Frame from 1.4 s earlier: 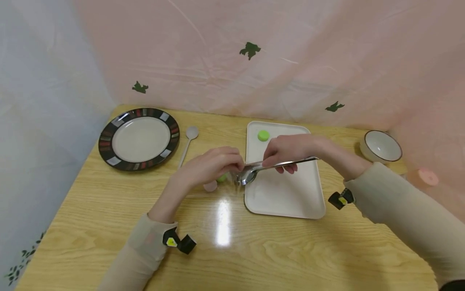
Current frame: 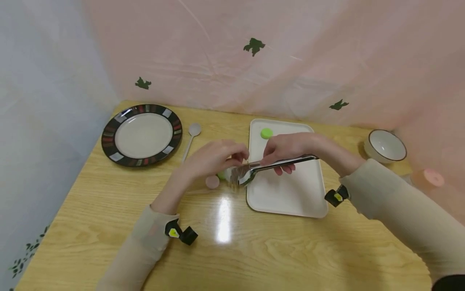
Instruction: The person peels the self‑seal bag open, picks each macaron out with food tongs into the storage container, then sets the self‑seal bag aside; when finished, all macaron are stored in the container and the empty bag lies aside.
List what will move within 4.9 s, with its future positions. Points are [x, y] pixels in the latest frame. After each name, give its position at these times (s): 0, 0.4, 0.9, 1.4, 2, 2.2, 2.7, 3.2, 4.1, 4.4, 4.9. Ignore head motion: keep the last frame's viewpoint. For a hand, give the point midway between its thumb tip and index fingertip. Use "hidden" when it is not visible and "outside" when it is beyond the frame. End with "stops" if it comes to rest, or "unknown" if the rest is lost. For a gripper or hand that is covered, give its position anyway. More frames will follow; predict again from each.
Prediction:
metal food tongs: [265, 167] [265, 166] [264, 165] [261, 162] [256, 160] [254, 160] [251, 160] [250, 161] [248, 162] [249, 161] [252, 160]
right hand: [268, 169] [268, 168] [267, 167] [265, 166] [264, 166] [262, 167] [260, 167] [259, 168] [257, 167] [256, 166] [262, 167]

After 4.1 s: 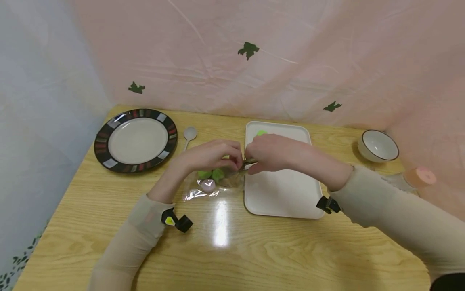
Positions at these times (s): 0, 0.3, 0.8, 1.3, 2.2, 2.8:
metal food tongs: [245, 165] [245, 165] [249, 164] [255, 162] [273, 159] [293, 150]
green macaron: [217, 174] [217, 173] [221, 173] [228, 171] [248, 166] [269, 154]
right hand: [254, 170] [253, 170] [259, 170] [267, 168] [288, 165] [309, 156]

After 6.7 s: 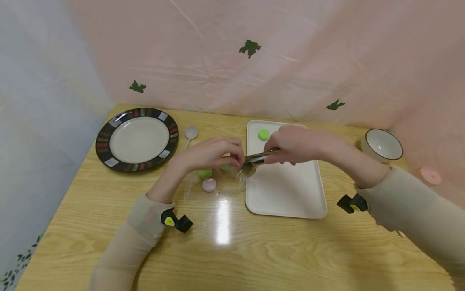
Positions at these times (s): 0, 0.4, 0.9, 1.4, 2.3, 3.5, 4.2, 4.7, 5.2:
metal food tongs: [260, 158] [253, 158] [251, 156] [251, 156] [252, 156] [251, 158] [266, 158] [302, 153] [301, 152]
green macaron: [225, 167] [225, 167] [225, 167] [225, 167] [224, 165] [224, 165] [230, 164] [265, 150] [263, 148]
right hand: [270, 164] [263, 165] [263, 164] [262, 163] [263, 163] [260, 165] [278, 164] [313, 157] [306, 153]

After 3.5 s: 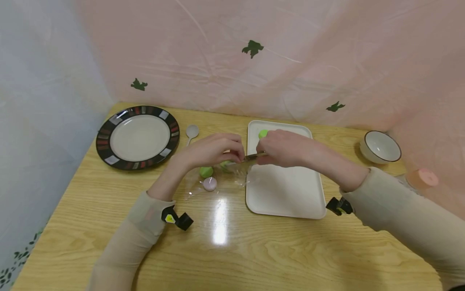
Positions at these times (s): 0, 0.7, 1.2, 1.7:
metal food tongs: [253, 158] [268, 158] [304, 153] [302, 152]
green macaron: [226, 164] [232, 164] [266, 150] [264, 148]
right hand: [261, 164] [280, 164] [314, 157] [307, 154]

